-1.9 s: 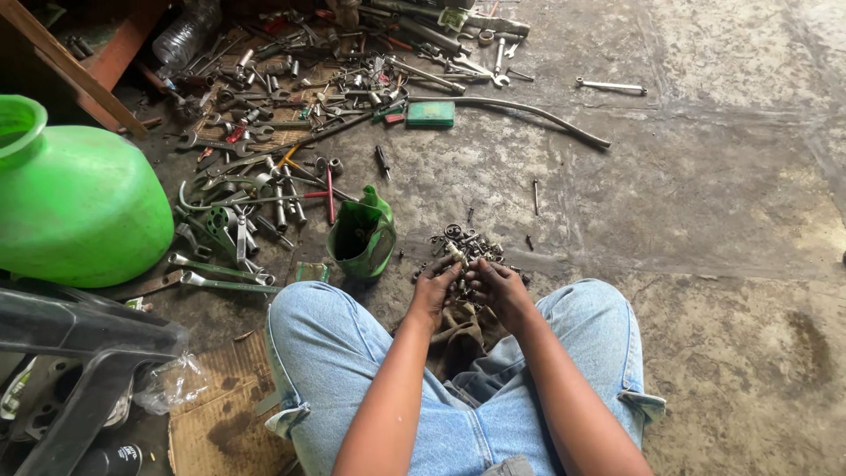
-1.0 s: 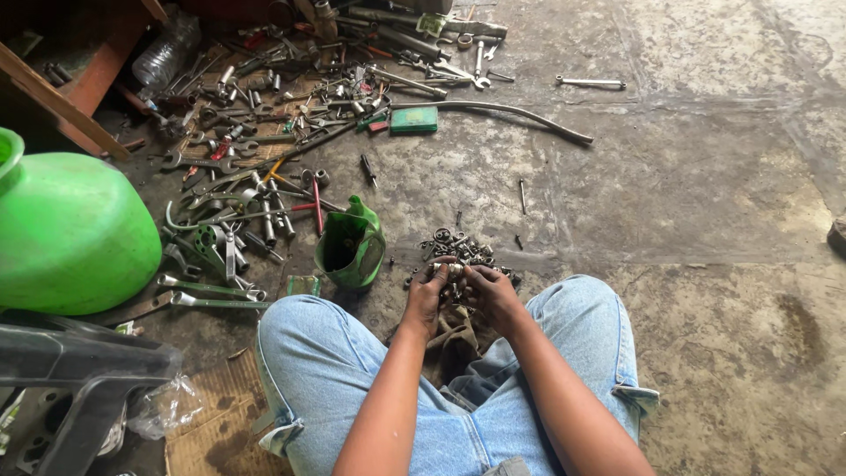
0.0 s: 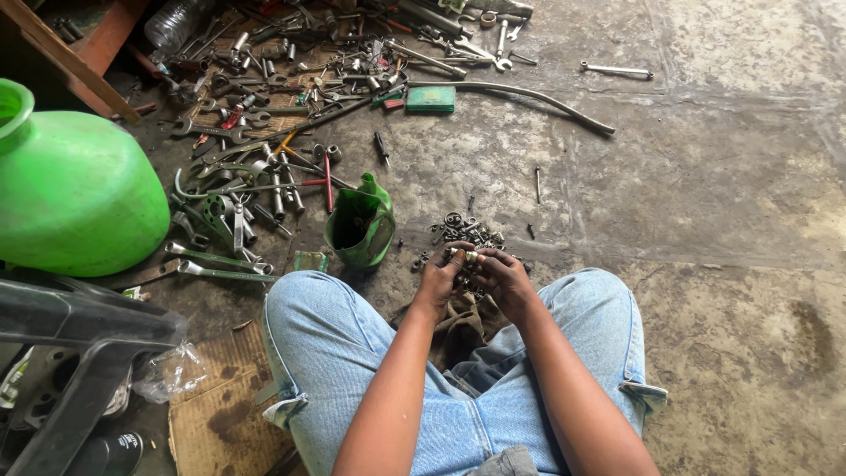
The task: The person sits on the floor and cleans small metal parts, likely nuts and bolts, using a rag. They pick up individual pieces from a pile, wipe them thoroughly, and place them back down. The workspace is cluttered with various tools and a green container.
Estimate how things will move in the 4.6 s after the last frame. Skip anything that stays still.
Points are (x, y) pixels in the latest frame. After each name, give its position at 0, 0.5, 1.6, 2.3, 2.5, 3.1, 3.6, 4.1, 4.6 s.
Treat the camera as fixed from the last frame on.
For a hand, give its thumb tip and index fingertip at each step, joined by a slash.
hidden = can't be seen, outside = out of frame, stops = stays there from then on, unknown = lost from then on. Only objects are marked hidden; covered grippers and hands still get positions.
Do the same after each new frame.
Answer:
right hand: (484, 258)/(480, 253) (480, 262)/(478, 255) (485, 255)/(477, 255) (470, 271)/(467, 267) (469, 268)/(476, 263) (477, 254)/(466, 268) (471, 260)/(469, 259) (474, 255)/(467, 262) (475, 255)/(473, 258)

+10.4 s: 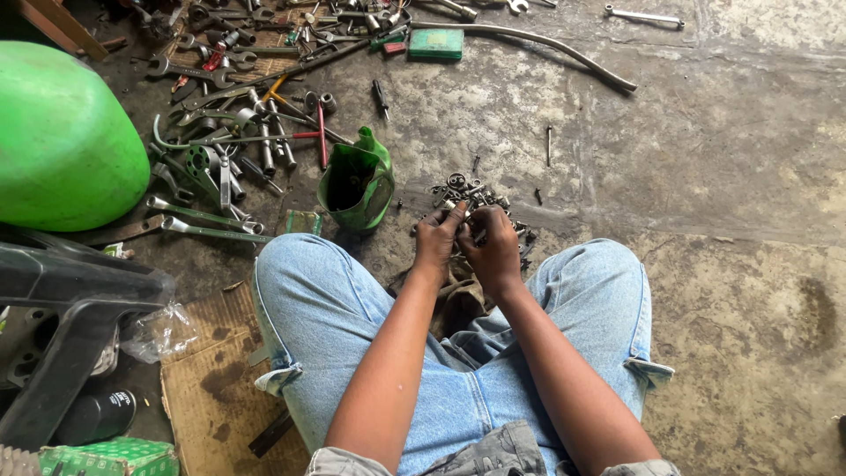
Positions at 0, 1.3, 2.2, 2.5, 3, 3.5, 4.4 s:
small white and silver metal part, like a spark plug: (459, 214) (458, 212) (454, 219) (461, 223) (465, 224) (462, 224) (468, 229)
left hand: (463, 205)/(464, 214) (459, 205)/(458, 213) (453, 207)/(450, 226) (463, 214)/(461, 227) (475, 227)/(466, 224) (468, 220)/(466, 227) (475, 232)/(472, 228)
right hand: (465, 227)/(477, 216) (473, 227)/(470, 219) (464, 236)/(470, 224) (470, 236)/(474, 227) (473, 237)/(474, 228) (485, 229)/(477, 226) (487, 235)/(481, 236)

